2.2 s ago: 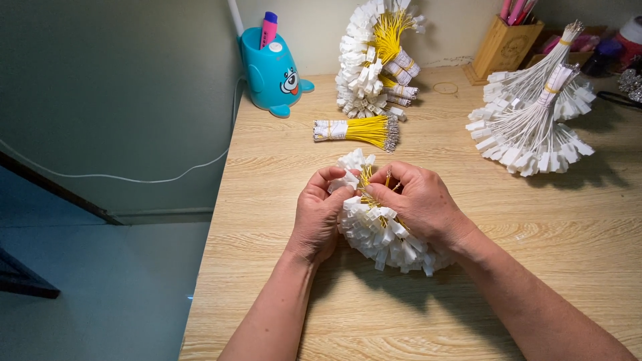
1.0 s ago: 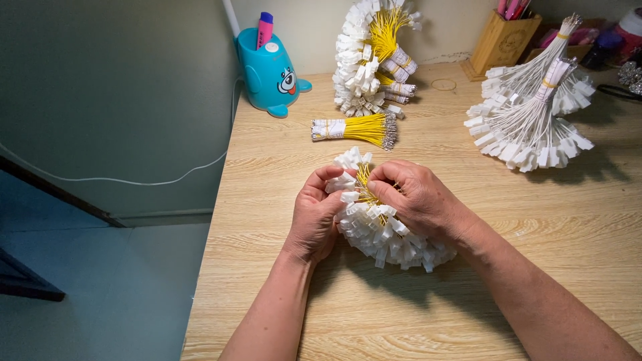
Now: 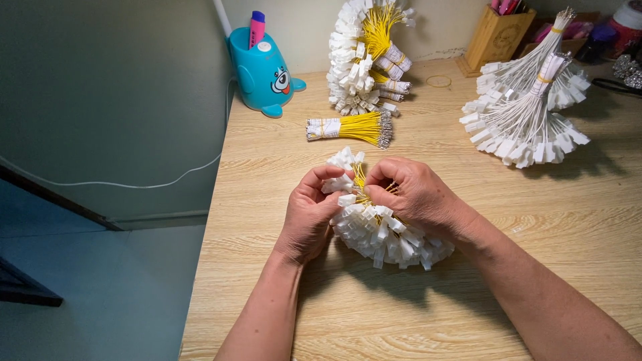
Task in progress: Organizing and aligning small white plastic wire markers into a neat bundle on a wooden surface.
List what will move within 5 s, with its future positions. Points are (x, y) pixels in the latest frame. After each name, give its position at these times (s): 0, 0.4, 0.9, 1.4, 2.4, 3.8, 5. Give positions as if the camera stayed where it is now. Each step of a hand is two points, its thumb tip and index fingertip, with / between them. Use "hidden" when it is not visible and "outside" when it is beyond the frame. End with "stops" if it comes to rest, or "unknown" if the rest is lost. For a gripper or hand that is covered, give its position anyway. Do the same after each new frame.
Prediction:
left hand: (352, 195)/(343, 171) (357, 196)/(351, 171) (354, 192)/(348, 178) (354, 190)/(351, 179) (352, 191)/(343, 167) (351, 181)/(350, 175) (337, 170)/(331, 172)
right hand: (365, 190)/(371, 191) (365, 190)/(370, 192) (365, 182)/(366, 187) (362, 186)/(363, 191) (361, 209)/(361, 199) (369, 183)/(366, 185) (366, 198)/(369, 205)

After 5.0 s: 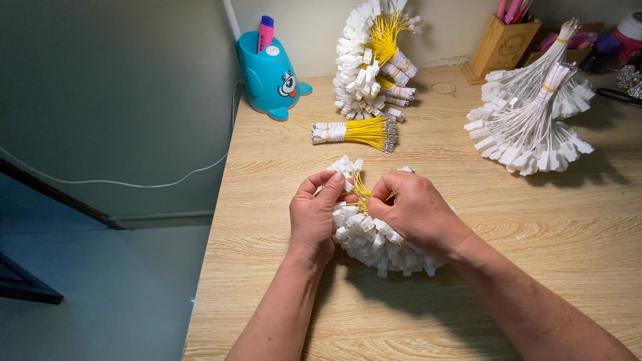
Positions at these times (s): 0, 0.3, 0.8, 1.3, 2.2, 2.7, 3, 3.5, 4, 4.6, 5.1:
left hand: (342, 173)/(336, 175) (343, 174)/(338, 177) (342, 174)/(336, 178) (343, 175)/(337, 179) (351, 176)/(344, 175) (352, 176)/(345, 175) (356, 180)/(349, 178) (349, 189)/(345, 169) (340, 179)/(342, 168) (341, 175)/(340, 173) (337, 170)/(337, 177)
right hand: (370, 201)/(374, 209) (368, 199)/(372, 207) (369, 201)/(372, 208) (368, 200)/(374, 207) (367, 199)/(371, 205) (364, 196)/(368, 204) (365, 191)/(371, 200) (369, 188)/(365, 186) (359, 199)/(351, 198) (362, 192)/(366, 192) (369, 199)/(372, 201)

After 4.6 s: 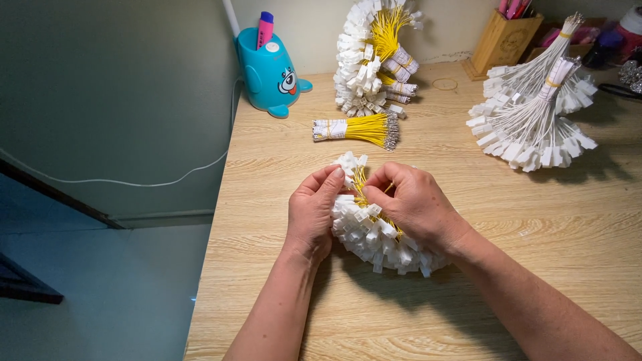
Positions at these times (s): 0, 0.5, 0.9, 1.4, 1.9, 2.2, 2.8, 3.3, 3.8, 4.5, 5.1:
right hand: (363, 189)/(367, 189) (370, 196)/(373, 197) (371, 194)/(375, 199) (369, 193)/(375, 198) (364, 186)/(368, 190) (366, 189)/(371, 193) (366, 187)/(369, 189) (364, 187)/(368, 193) (365, 190)/(359, 176) (357, 210)/(350, 193) (366, 196)/(363, 191)

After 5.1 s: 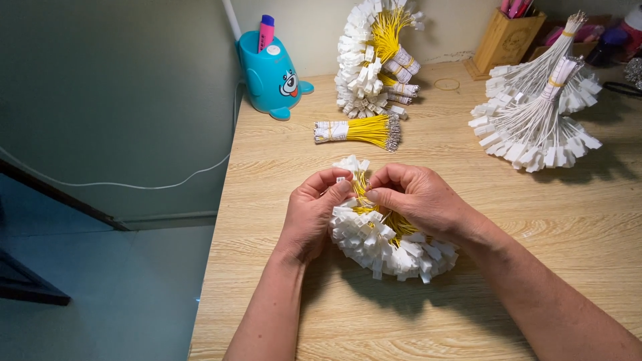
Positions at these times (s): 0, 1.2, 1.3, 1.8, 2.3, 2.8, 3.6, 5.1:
bundle of yellow and white wires with white plastic connectors: (387, 222) (389, 221) (389, 221) (391, 220) (390, 219) (391, 220) (396, 223) (398, 237)
left hand: (349, 180)/(348, 172) (340, 181)/(337, 170) (342, 181)/(341, 172) (346, 180)/(342, 174) (343, 179)/(338, 175) (341, 178)/(336, 173) (352, 181)/(346, 173) (345, 186)/(337, 158)
right hand: (368, 197)/(365, 193) (363, 202)/(373, 209) (368, 191)/(370, 195) (369, 191)/(372, 193) (380, 190)/(385, 195) (376, 192)/(380, 196) (374, 187)/(375, 194) (386, 222)/(389, 213)

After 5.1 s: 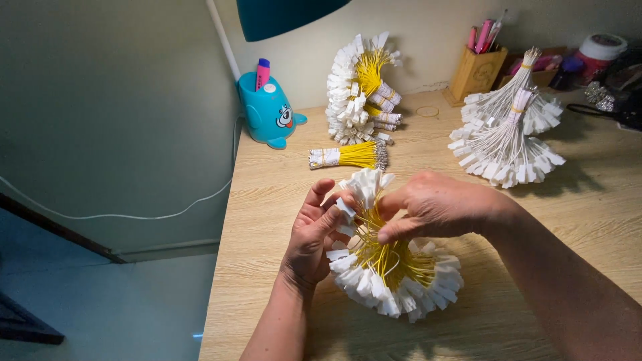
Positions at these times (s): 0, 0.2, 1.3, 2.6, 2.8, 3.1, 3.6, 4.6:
bundle of yellow and white wires with white plastic connectors: (389, 253) (383, 238) (381, 153) (347, 165) (349, 163) (369, 163) (369, 161) (356, 168)
left hand: (339, 208)/(331, 183) (337, 192)/(326, 166) (378, 214)/(368, 181) (319, 174)/(324, 171) (319, 173)/(327, 170) (352, 180)/(367, 186) (384, 187)/(349, 172) (383, 202)/(375, 178)
right hand: (377, 239)/(380, 231) (365, 226)/(370, 225) (386, 151)/(385, 152) (397, 157)/(371, 163) (399, 158)/(375, 162) (414, 155)/(393, 156) (399, 154)/(384, 156) (376, 155)/(358, 170)

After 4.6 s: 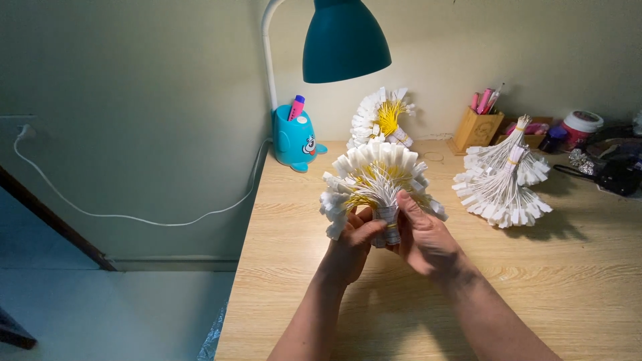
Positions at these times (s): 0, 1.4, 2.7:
bundle of yellow and white wires with white plastic connectors: (380, 189) (377, 194) (378, 218)
left hand: (403, 217)/(396, 198) (361, 194)/(368, 187) (335, 230)/(336, 221)
right hand: (398, 179)/(378, 193) (401, 190)/(386, 188) (349, 230)/(353, 228)

